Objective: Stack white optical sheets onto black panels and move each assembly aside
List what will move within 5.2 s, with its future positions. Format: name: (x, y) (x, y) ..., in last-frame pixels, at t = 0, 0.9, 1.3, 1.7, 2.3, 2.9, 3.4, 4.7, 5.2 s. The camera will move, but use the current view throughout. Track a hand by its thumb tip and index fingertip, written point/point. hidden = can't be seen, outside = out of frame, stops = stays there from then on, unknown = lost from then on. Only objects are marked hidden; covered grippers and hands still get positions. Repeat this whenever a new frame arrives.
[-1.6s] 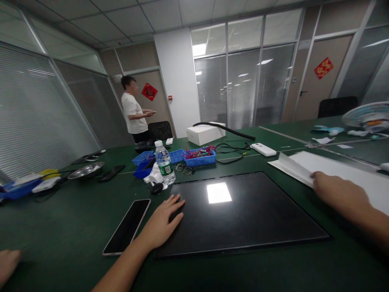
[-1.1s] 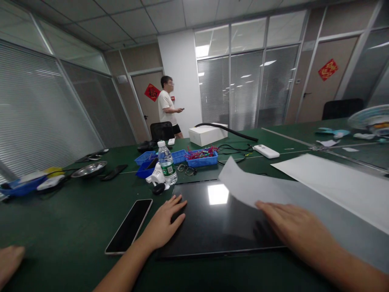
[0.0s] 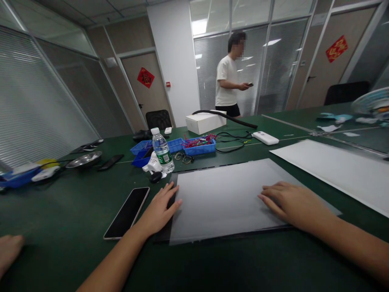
translucent optical film sheet: hidden (347, 172) (347, 169) (357, 173) (285, 194) (243, 179) (235, 183) stops
left hand: (181, 200)/(178, 186) (180, 202)/(178, 188) (186, 255)/(196, 203) (196, 248)/(203, 209) (199, 221)/(185, 184) (197, 221)/(190, 187) (198, 221)/(185, 187) (194, 227)/(189, 193) (194, 226)/(189, 195)
right hand: (263, 198)/(261, 195) (303, 171)/(309, 172) (316, 167)/(317, 167) (319, 164)/(317, 161) (266, 202)/(250, 195) (272, 190)/(263, 179) (261, 210)/(251, 195) (304, 169)/(316, 163) (308, 169)/(308, 167)

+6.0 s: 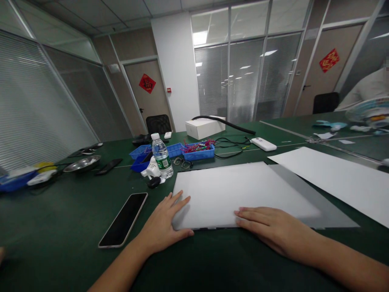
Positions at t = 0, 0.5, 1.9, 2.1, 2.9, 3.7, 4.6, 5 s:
translucent optical film sheet: (261, 195) (240, 193) (234, 194) (234, 194) (234, 194) hidden hidden hidden
opaque white reflector sheet: (337, 178) (337, 178) (337, 178) (327, 181) (272, 197) (248, 194) (238, 194) (235, 193)
left hand: (192, 234)/(189, 198) (192, 232)/(188, 206) (141, 204)/(127, 202) (153, 199)/(141, 194) (196, 233)/(181, 196) (197, 232)/(189, 198) stops
right hand: (257, 229)/(237, 223) (270, 195)/(270, 182) (311, 177)/(320, 180) unknown

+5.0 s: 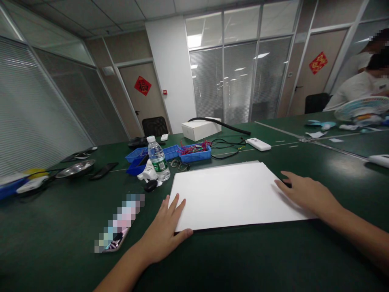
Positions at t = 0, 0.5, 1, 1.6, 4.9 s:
black glossy display panel: (230, 196) (232, 190) (232, 185) (233, 183) hidden
opaque white reflector sheet: (230, 194) (232, 186) (232, 182) (234, 180) (345, 176)
left hand: (194, 231)/(185, 201) (193, 235)/(184, 199) (188, 239)/(183, 198) (170, 208)/(177, 197) (177, 218)/(178, 195)
right hand: (276, 181)/(282, 174) (294, 171)/(290, 165) (286, 181)/(283, 177) (300, 174)/(311, 155) unknown

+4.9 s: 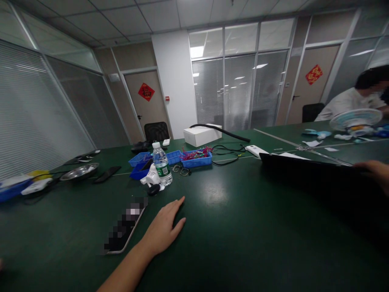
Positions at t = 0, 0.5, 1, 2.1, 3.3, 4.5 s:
black glossy display panel: hidden hidden (239, 231) (221, 211) stops
opaque white reflector sheet: (295, 157) (295, 157) (295, 157) (295, 157) (348, 194) (224, 208)
left hand: (183, 219)/(183, 198) (180, 218)/(180, 199) (155, 197)/(166, 199) (176, 212)/(170, 199) (179, 215)/(180, 201) (175, 215)/(179, 200)

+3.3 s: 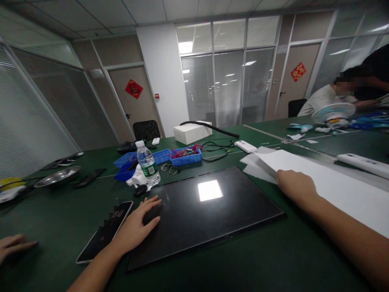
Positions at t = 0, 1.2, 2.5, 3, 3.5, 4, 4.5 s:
translucent optical film sheet: hidden (302, 174) (303, 178) (241, 207) (206, 208) stops
opaque white reflector sheet: (319, 182) (205, 206) stops
right hand: (281, 179)/(283, 183) (247, 180)/(246, 179) (277, 176)/(279, 180) (217, 229)/(214, 226) (241, 190)/(238, 188) (267, 176)/(270, 177) (266, 170)/(276, 178)

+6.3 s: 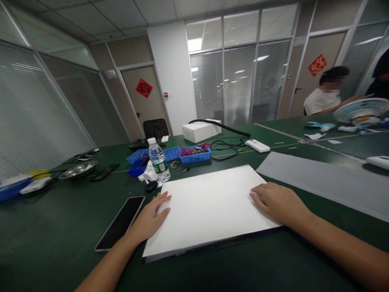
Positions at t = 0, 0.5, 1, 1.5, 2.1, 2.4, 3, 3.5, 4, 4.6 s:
translucent optical film sheet: (327, 180) (327, 180) (333, 183) (266, 197) (249, 200) (231, 204) (226, 208) (216, 207) stops
left hand: (169, 208)/(172, 197) (169, 207)/(172, 198) (169, 207)/(171, 198) (172, 207)/(173, 197) (170, 211)/(171, 198) (170, 210)/(170, 198) (172, 210)/(172, 198) (169, 211)/(171, 196) (170, 209)/(171, 196) (176, 268)/(184, 212)
right hand: (253, 195)/(253, 194) (278, 179)/(281, 167) (291, 170)/(297, 177) (233, 231)/(231, 224) (282, 177)/(287, 181) (257, 188)/(260, 188) (269, 183)/(272, 185) (260, 186)/(259, 180) stops

